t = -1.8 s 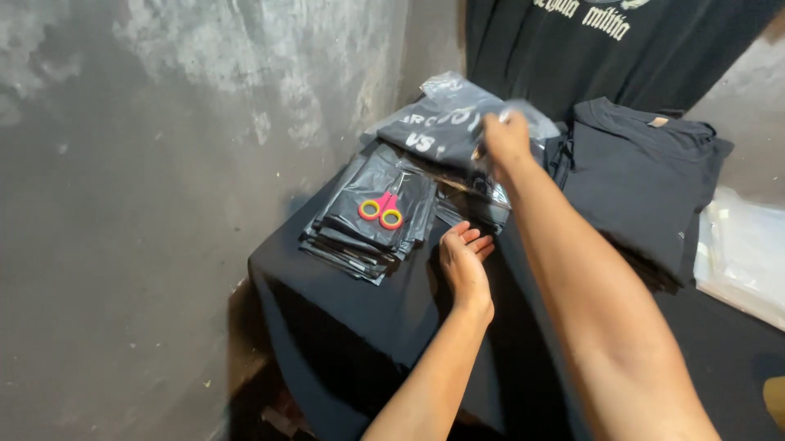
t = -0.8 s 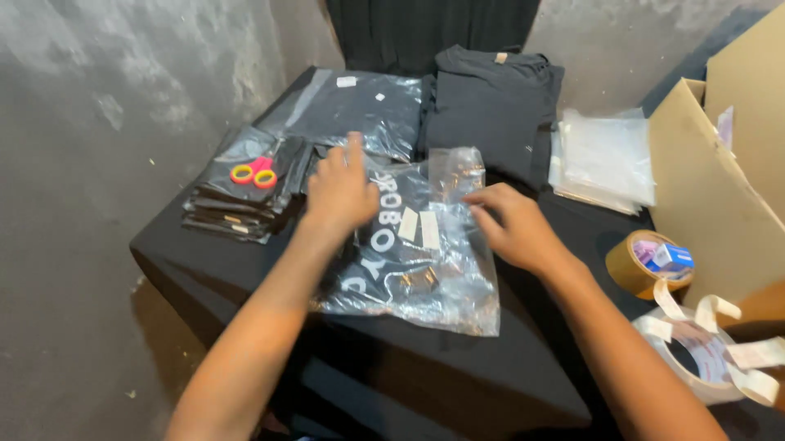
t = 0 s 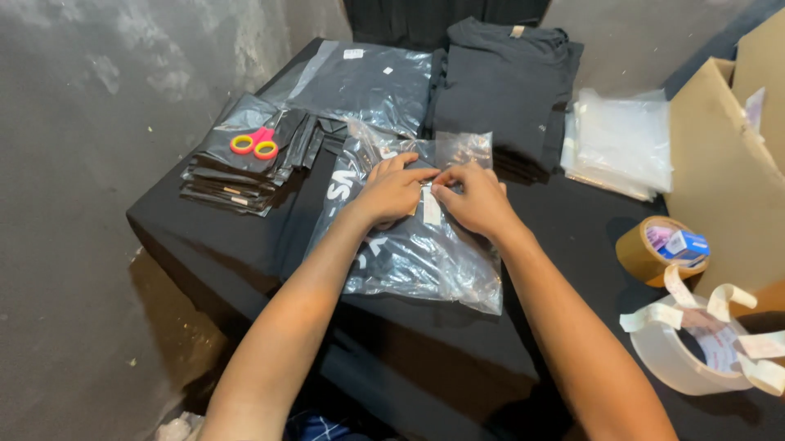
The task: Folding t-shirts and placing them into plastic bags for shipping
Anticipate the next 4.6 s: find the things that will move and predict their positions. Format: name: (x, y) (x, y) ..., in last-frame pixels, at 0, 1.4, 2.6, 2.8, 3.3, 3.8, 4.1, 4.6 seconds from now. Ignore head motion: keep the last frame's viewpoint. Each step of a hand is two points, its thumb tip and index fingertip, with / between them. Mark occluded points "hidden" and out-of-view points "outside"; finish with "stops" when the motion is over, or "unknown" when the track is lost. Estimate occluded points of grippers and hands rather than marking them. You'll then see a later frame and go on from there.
strip of cream masking tape: (432, 206) (432, 206) (667, 303) (692, 342) (693, 374) (674, 366) stops
left hand: (411, 182)/(435, 172) (410, 183)/(437, 167) (601, 266)/(602, 251) (707, 374)/(667, 373) (661, 376)/(615, 395) (388, 221)/(366, 195) (376, 218)/(366, 191) (423, 193)/(427, 183)
right hand: (433, 191)/(434, 187) (436, 190)/(438, 190) (696, 300)/(719, 294) (724, 339)/(747, 315) (722, 356)/(765, 321) (452, 241)/(473, 206) (467, 232)/(485, 222) (456, 253)/(445, 235)

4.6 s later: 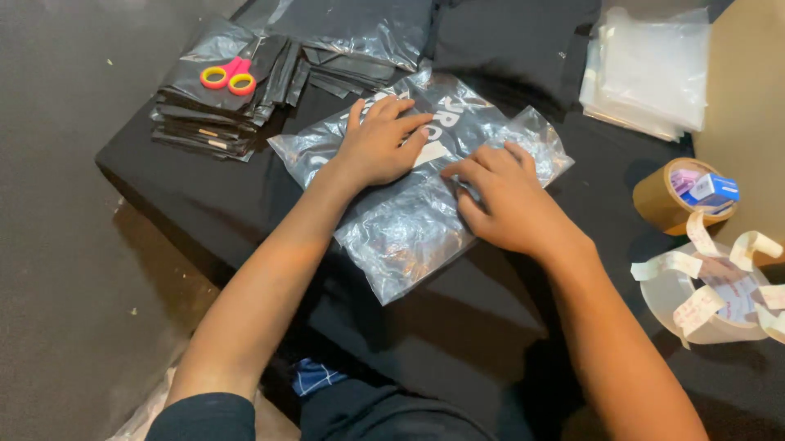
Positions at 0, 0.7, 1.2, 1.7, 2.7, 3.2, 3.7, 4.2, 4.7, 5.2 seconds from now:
black t-shirt with white lettering: (399, 165) (399, 173) (399, 173) (403, 171) (399, 211) (488, 165) (502, 173) (494, 168) (506, 155) (589, 22)
clear plastic bag with labels: (417, 181) (419, 179) (438, 205) (435, 189) (450, 216) (473, 191) (473, 197) (468, 196) (459, 190) (480, 168)
left hand: (427, 131)/(431, 120) (426, 136)/(430, 119) (485, 204)/(469, 185) (478, 171)/(464, 169) (383, 119)/(387, 105) (387, 126)/(377, 95) (431, 157)/(426, 126) (423, 159)/(414, 132) (425, 177)/(388, 161) (451, 175)/(428, 101)
right hand: (463, 197)/(450, 177) (482, 176)/(476, 174) (547, 308)/(541, 265) (501, 207)/(508, 182) (492, 183)/(471, 121) (541, 155)/(575, 95) (533, 149)/(570, 135) (553, 181)/(554, 149) (583, 79)/(572, 67) outside

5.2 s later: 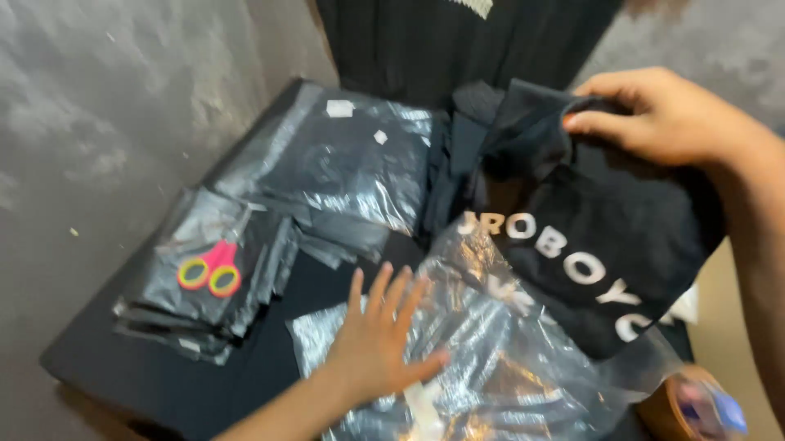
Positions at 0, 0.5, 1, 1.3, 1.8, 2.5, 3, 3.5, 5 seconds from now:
black t-shirt with white lettering: (589, 227) (510, 172) (518, 180) stops
clear plastic bag with labels: (478, 361) (484, 315) (415, 390) (402, 436) (428, 436) (426, 424) outside (612, 317) (582, 405)
left hand: (446, 357)/(424, 280) (436, 351)/(406, 278) (374, 318)/(359, 300) (352, 321)/(339, 289) (427, 343)/(425, 303) outside outside (347, 270)/(393, 242) (453, 328)/(411, 286)
right hand: (570, 125)/(568, 130) (509, 94)/(512, 93) (557, 400)/(561, 398) outside outside outside/(579, 435) outside outside outside

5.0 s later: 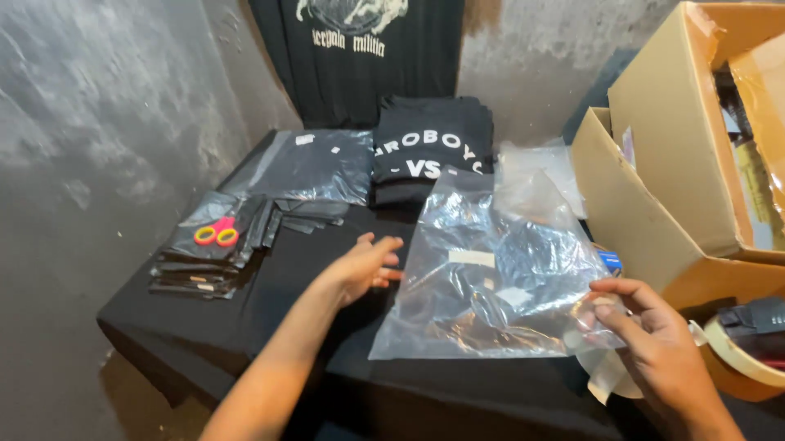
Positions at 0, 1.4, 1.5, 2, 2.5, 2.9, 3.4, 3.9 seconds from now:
clear plastic bag with labels: (497, 269) (415, 323) (409, 323) (407, 326) (406, 325) (400, 320) (407, 319) (415, 311)
left hand: (399, 242)/(372, 236) (346, 232)/(344, 206) (346, 235)/(343, 200) (323, 298)/(340, 277) (329, 303)/(347, 286) (291, 307)/(331, 285) (291, 314)/(333, 294) (319, 349)/(344, 292)
right hand: (601, 307)/(593, 289) (482, 318)/(490, 278) (442, 344)/(436, 294) (499, 361)/(478, 332) (293, 409)/(284, 383) (520, 363)/(456, 304) (510, 373)/(475, 331) (508, 348)/(492, 326)

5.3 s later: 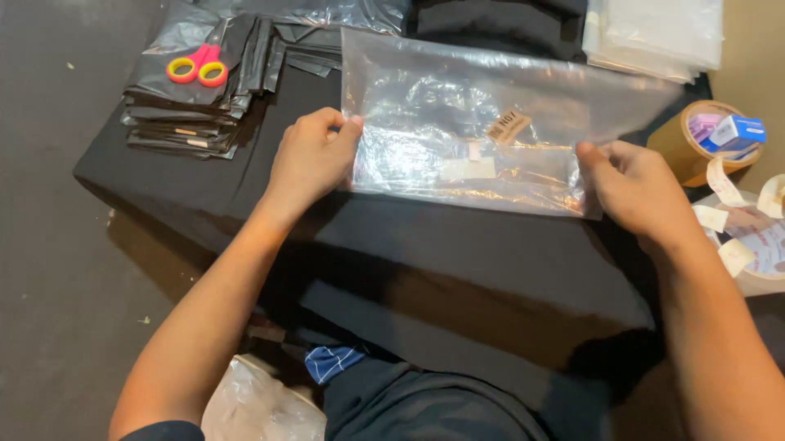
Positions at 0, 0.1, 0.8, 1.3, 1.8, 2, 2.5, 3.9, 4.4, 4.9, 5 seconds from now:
clear plastic bag with labels: (478, 132) (479, 127) (494, 128) (485, 135) (487, 138) (481, 129) (474, 132) (463, 133) (484, 130) (552, 10) (537, 17)
left hand: (359, 121)/(353, 148) (361, 119)/(352, 140) (373, 126)/(383, 92) (374, 129)/(376, 127) (494, 94)/(496, 61) (487, 112)/(486, 80) (492, 111)/(484, 70) (353, 24)/(375, 9) (335, 20)/(356, 8) (442, 83)/(459, 8) (453, 94)/(456, 23)
right hand: (583, 146)/(588, 186) (581, 142)/(594, 180) (611, 155)/(611, 136) (592, 159)/(593, 150) (591, 153)/(594, 148) (593, 160)/(586, 148) (499, 103)/(506, 74) (515, 87)/(517, 58) (438, 168)/(436, 156) (637, 52)/(591, 47) (618, 59)/(571, 58)

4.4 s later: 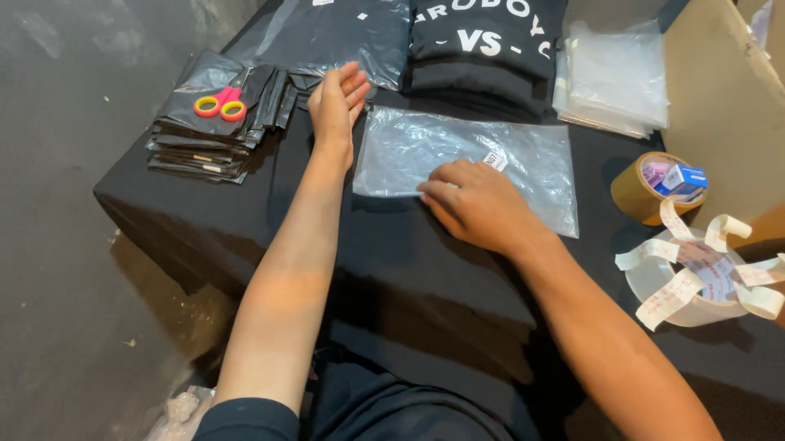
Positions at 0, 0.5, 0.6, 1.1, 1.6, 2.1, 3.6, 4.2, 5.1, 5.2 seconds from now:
clear plastic bag with labels: (466, 169) (516, 74) (505, 79) (394, 99) (457, 206) (463, 171) (437, 165) stops
left hand: (341, 74)/(359, 66) (430, 129)/(445, 70) (440, 139)/(443, 82) (395, 82)/(389, 75) (406, 201)/(418, 188) (404, 187)/(403, 173) (432, 140)/(437, 121) stops
right hand: (425, 200)/(423, 190) (580, 107)/(547, 103) (567, 113)/(531, 111) (490, 161)/(486, 144) (528, 228)/(520, 210) (527, 211)/(525, 222) (434, 166)/(444, 131) stops

